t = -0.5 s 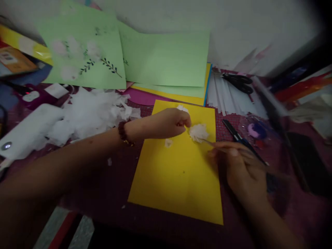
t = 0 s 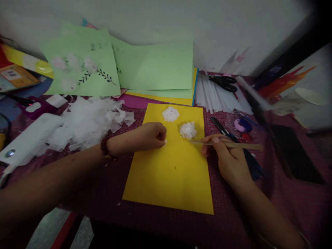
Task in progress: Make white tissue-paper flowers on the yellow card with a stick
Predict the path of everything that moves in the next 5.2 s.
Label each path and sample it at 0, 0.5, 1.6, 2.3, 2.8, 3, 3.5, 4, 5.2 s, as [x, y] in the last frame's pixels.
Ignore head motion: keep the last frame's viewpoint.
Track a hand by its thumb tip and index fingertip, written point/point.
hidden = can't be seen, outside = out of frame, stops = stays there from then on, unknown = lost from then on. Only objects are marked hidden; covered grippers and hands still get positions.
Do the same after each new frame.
flat wooden stick: [227, 145] [225, 139] [221, 146] [221, 142] [233, 138] [235, 138] [227, 137] [226, 134] [226, 140]
small white tissue square: [164, 142] [185, 131] [187, 134] hidden hidden hidden hidden hidden hidden
small white tissue square: hidden hidden hidden hidden hidden hidden hidden [172, 143] [187, 127]
left hand: [161, 141]/[161, 142] [183, 131]/[183, 130] [183, 132]/[185, 130] [131, 124]/[138, 121] [127, 114]/[130, 115] [127, 110]/[128, 111] [123, 118]/[128, 119] [163, 140]/[164, 144] [184, 118]/[185, 123]
right hand: [213, 137]/[203, 141] [212, 131]/[202, 136] [206, 141]/[197, 141] [216, 140]/[206, 143] [222, 132]/[212, 138] [218, 131]/[212, 138] [214, 131]/[206, 136] [215, 127]/[206, 131] [210, 134]/[204, 142]

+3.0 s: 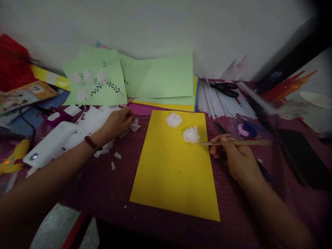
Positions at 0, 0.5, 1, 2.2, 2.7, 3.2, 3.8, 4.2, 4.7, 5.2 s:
flat wooden stick: [236, 143] [227, 142] [227, 139] [226, 145] [230, 145] [235, 145] [219, 147] [220, 145] [224, 149] [214, 152]
small white tissue square: hidden hidden [173, 148] [189, 133] hidden hidden hidden hidden hidden hidden
small white tissue square: hidden hidden hidden hidden hidden [138, 125] [180, 133] [184, 143] [187, 140] [187, 137]
left hand: [132, 117]/[133, 117] [129, 124]/[133, 125] [166, 145]/[167, 149] [186, 124]/[187, 128] [156, 143]/[161, 140] [134, 128]/[136, 128] [181, 131]/[180, 131] [183, 140]/[186, 142] [187, 137]/[192, 133] [186, 133]/[189, 131]
right hand: [219, 136]/[213, 142] [214, 136]/[208, 141] [215, 132]/[207, 136] [211, 139]/[205, 147] unknown

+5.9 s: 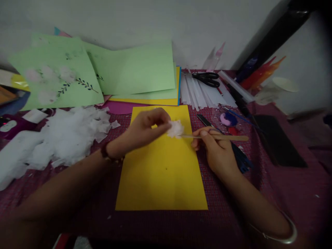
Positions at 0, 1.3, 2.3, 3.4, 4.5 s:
flat wooden stick: [214, 138] [200, 145] [195, 144] [214, 139] [214, 144]
small white tissue square: [171, 126] [173, 134] hidden hidden hidden
small white tissue square: [115, 124] [115, 124] [115, 124] hidden [177, 136]
left hand: [172, 127]/[168, 129] [170, 131]/[172, 130] [162, 124]/[165, 123] unknown
right hand: [198, 131]/[192, 138] [187, 139]/[181, 140] [184, 140]/[179, 143] [199, 132]/[192, 138] [200, 136]/[193, 144]

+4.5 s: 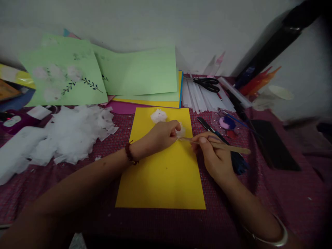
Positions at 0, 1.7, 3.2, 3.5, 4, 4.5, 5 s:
flat wooden stick: [214, 145] hidden [204, 144] [198, 151] [203, 147] [207, 143] [210, 143]
small white tissue square: hidden [114, 129] [175, 140] [174, 135] hidden hidden hidden
left hand: [174, 137]/[179, 133] [108, 131]/[112, 134] [172, 136]/[173, 137] [168, 124]/[170, 127] [120, 105]/[123, 108] [109, 128]/[112, 129] [175, 122]/[173, 125]

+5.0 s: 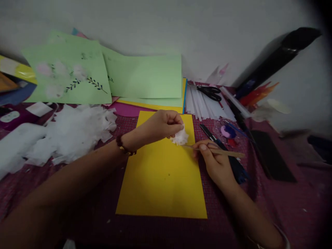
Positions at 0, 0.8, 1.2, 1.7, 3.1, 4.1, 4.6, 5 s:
flat wooden stick: [214, 151] [215, 149] [222, 150] [211, 153] [216, 154] [213, 150] [224, 152] [207, 150]
small white tissue square: [181, 131] [181, 141] [180, 146] [182, 142] hidden hidden hidden hidden
left hand: [181, 129]/[179, 131] [179, 143]/[183, 144] [176, 143]/[184, 139] [179, 140]/[184, 137] [107, 130]/[108, 134] unknown
right hand: [201, 144]/[196, 151] [203, 142]/[198, 147] [209, 142]/[201, 147] [197, 147]/[192, 152] [203, 149]/[196, 152] [198, 143]/[195, 148] [205, 144]/[200, 151] [193, 144]/[189, 149]

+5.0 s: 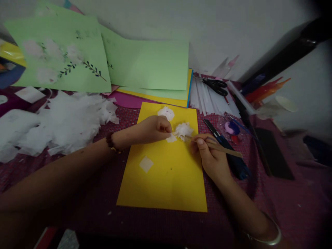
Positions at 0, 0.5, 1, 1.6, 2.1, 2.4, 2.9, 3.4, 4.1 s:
flat wooden stick: [213, 146] [222, 149] [204, 156] [222, 147] [219, 145] [220, 145] [223, 146] [230, 147] [202, 157]
small white tissue square: [171, 138] [180, 138] [181, 134] hidden hidden hidden hidden hidden hidden
small white tissue square: [146, 164] [146, 164] [146, 164] [148, 164] [177, 146] [182, 139] [178, 140] [186, 139] hidden
left hand: [167, 134]/[167, 137] [175, 135]/[174, 138] [174, 127]/[175, 126] [140, 160]/[142, 157] [170, 144]/[172, 145] [176, 139]/[183, 137] [173, 135]/[174, 139] [182, 136]/[182, 139] [163, 107]/[166, 108]
right hand: [198, 139]/[193, 144] [207, 140]/[200, 144] [190, 149]/[184, 147] [205, 140]/[199, 145] [206, 138]/[201, 143] [206, 137]/[201, 145] [206, 138]/[201, 148] [212, 137]/[205, 144] [192, 153]/[187, 152]

